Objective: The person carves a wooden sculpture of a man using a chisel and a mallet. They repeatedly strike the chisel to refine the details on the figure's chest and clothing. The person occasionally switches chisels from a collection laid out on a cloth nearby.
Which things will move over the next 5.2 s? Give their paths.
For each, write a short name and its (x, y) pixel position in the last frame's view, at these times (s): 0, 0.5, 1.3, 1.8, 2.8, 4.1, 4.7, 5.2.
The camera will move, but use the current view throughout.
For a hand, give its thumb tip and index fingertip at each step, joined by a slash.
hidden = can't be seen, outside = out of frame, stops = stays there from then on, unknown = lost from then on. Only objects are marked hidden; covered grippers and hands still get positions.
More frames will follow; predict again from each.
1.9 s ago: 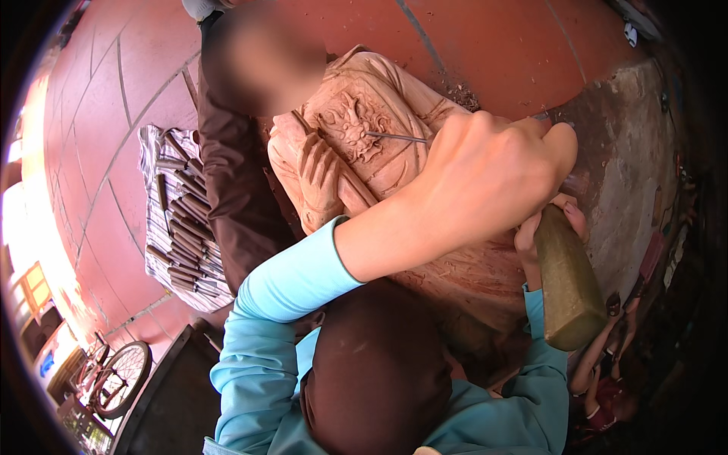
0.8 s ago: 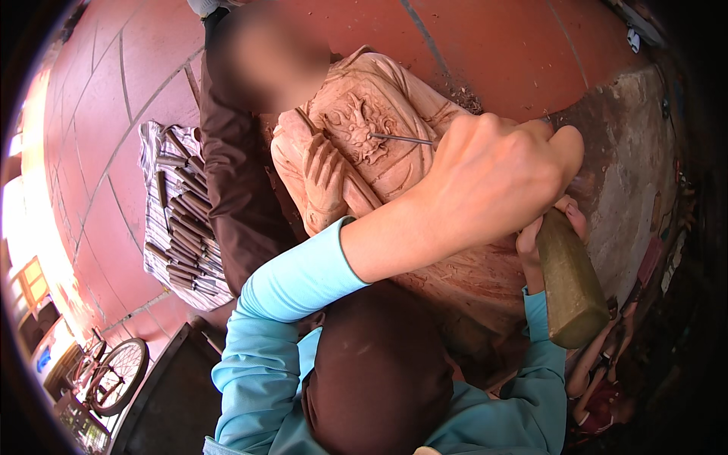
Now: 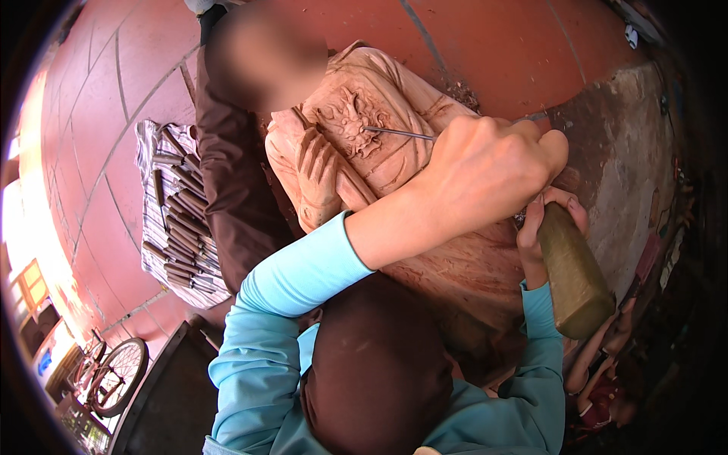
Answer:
olive-green wooden mallet: (572, 271) (573, 270) (571, 270) (572, 269) (566, 235) (565, 131) (577, 124) (576, 123)
narrow chisel with wooden handle: (450, 141) (449, 133) (454, 147) (451, 150) (341, 219) (197, 228) (200, 238) (200, 238)
left hand: (528, 162)/(526, 154) (526, 153)/(524, 144) (529, 169)/(529, 162) (532, 175)/(533, 168) (398, 166)/(390, 148) (201, 224)/(192, 218) (219, 249)/(222, 253) (223, 254)/(218, 257)
right hand: (539, 194)/(577, 199) (539, 193)/(575, 196) (537, 195)/(571, 197) (536, 193)/(576, 196) (529, 182)/(554, 178) (533, 140)/(559, 131) (544, 141)/(569, 134) (544, 143)/(567, 137)

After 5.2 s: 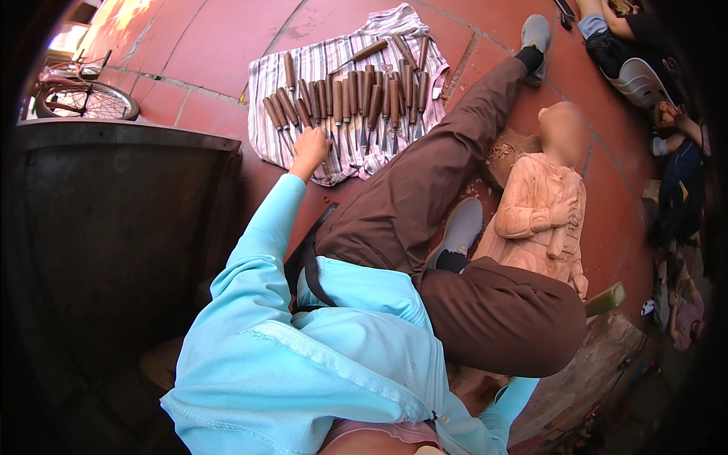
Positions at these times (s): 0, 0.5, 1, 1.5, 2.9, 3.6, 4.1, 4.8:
olive-green wooden mallet: (602, 301) (601, 304) (590, 308) hidden (604, 371) (608, 372) (602, 373) (618, 337)
flared chisel with dark wooden handle: (308, 126) (309, 126) (418, 52) (631, 259) (600, 264) (603, 258) (600, 264) (608, 250)
left hand: (329, 143)/(320, 139) (330, 133)/(328, 133) (414, 73)/(412, 65) (634, 292)/(651, 274) (601, 320)/(607, 299) (607, 313)/(613, 290) (607, 321)/(620, 303) (627, 290)/(632, 272)
right hand: (582, 297)/(591, 305) (581, 297)/(591, 305) (579, 294)/(586, 300) (583, 305)/(587, 302) (593, 331)/(599, 330) (598, 332)/(620, 334) (595, 342)/(603, 335) (603, 318)/(615, 319)

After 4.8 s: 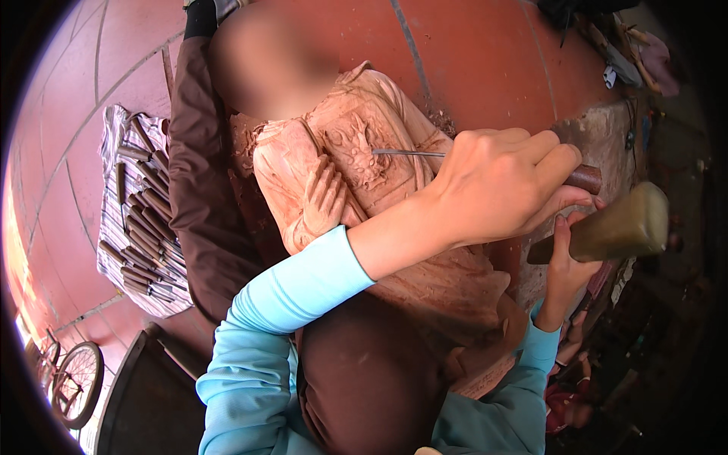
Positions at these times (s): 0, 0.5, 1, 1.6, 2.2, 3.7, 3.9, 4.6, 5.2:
olive-green wooden mallet: (603, 231) (578, 181) (584, 195) (583, 181) (556, 146) (570, 161) (575, 168) (561, 141) (556, 149)
flared chisel with dark wooden handle: (478, 163) (472, 144) (474, 151) (472, 138) (454, 107) (466, 135) (466, 146) (453, 114) (453, 120)
left hand: (573, 199)/(564, 156) (558, 158)/(547, 127) (561, 180)/(561, 150) (556, 149)/(550, 122) (533, 97)/(519, 76) (550, 145)/(540, 120) (554, 159)/(545, 134) (535, 94)/(516, 80) (536, 108)/(514, 92)
right hand: (561, 215)/(584, 203) (545, 195)/(562, 178) (540, 203)/(553, 192) (541, 197)/(553, 181) (535, 169)/(542, 144) (541, 180)/(553, 157) (541, 183)/(553, 163) (544, 163)/(549, 139) (534, 170)/(540, 142)

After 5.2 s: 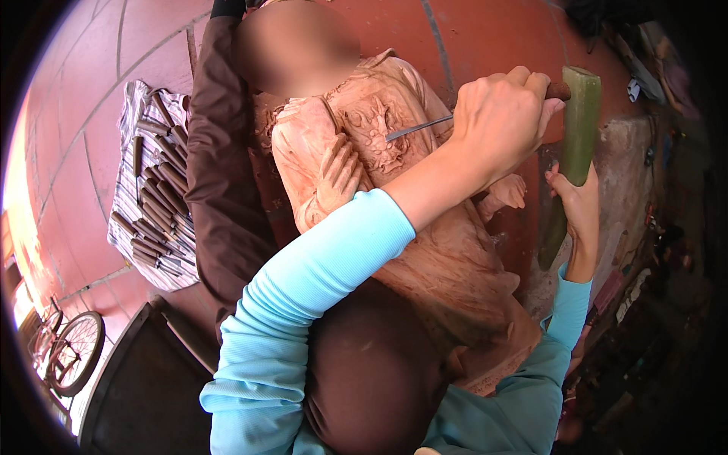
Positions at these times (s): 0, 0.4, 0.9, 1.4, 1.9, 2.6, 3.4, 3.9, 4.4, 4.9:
olive-green wooden mallet: (576, 154) (591, 182) (606, 228) (587, 325) (544, 355) (545, 351) (592, 342) (614, 343) (595, 330) (586, 344)
flared chisel with dark wooden handle: (474, 113) (483, 138) (476, 183) (453, 217) (428, 234) (432, 230) (468, 213) (468, 212) (454, 220) (438, 229)
left hand: (558, 107)/(537, 90) (562, 163)/(558, 135) (537, 238)/(554, 213) (500, 289)/(513, 271) (460, 323)/(452, 283) (487, 296)/(458, 286) (526, 302)/(541, 256) (533, 311)/(550, 255) unknown
right hand: (553, 173)/(560, 145) (558, 195)/(572, 181) (562, 229)/(585, 218) (565, 254)/(586, 251) (568, 265)/(589, 298) (561, 261)/(593, 291) (557, 267)/(591, 247) (567, 291)/(629, 263) (581, 254)/(628, 258) (585, 255)/(626, 272)

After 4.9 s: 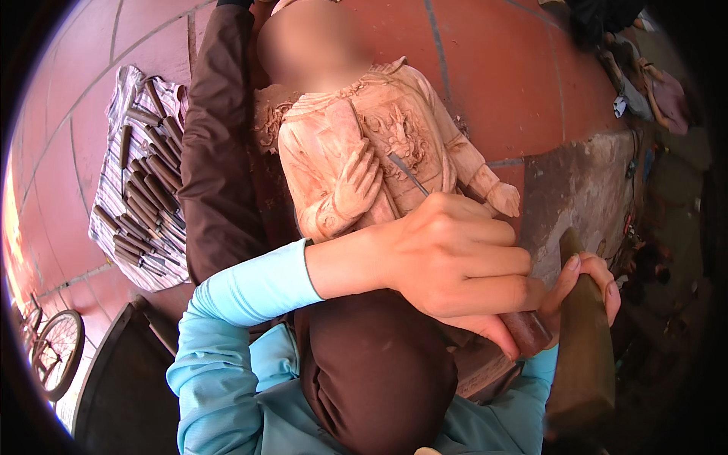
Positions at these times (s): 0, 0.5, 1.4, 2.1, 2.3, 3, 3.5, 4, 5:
olive-green wooden mallet: (581, 339) (548, 354) (512, 369) (527, 376) (580, 361) (647, 239) (620, 130) (633, 144) (624, 124)
flared chisel with dark wooden handle: (460, 235) (440, 248) (398, 264) (439, 255) (466, 237) (500, 169) (492, 111) (499, 127) (499, 143)
left hand: (502, 350)/(526, 289) (471, 372)/(488, 308) (382, 387)/(415, 318) (468, 384)/(486, 315) (505, 345)/(528, 285) (593, 226)/(583, 159) (588, 102)/(561, 73) (590, 125)/(580, 92) (588, 147)/(585, 102)
right hand: (577, 262)/(617, 276) (577, 267)/(608, 306) (564, 274)/(565, 323) (565, 275)/(583, 324) (578, 266)/(625, 294) (602, 212)/(624, 198) (590, 161)/(605, 132) (592, 161)/(605, 148) (594, 151)/(608, 121)

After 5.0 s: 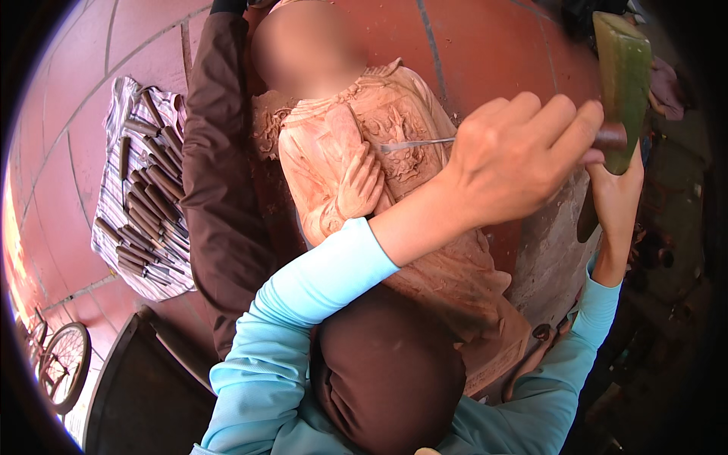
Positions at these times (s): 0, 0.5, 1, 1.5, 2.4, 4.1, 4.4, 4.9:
olive-green wooden mallet: (618, 114) (643, 190) (599, 279) (609, 296) (482, 259) hidden hidden hidden
flared chisel with dark wooden handle: (495, 140) (493, 167) (472, 206) (479, 204) (309, 289) hidden hidden hidden
left hand: (583, 139)/(578, 95) (577, 206)/(572, 152) (530, 273)/(545, 230) (536, 263)/(555, 227) (357, 283)/(337, 277) (165, 261)/(159, 264) stops
right hand: (589, 142)/(602, 112) (586, 194)/(603, 175) (570, 226)/(597, 215) (567, 235)/(601, 222) (485, 226)/(509, 218) unknown

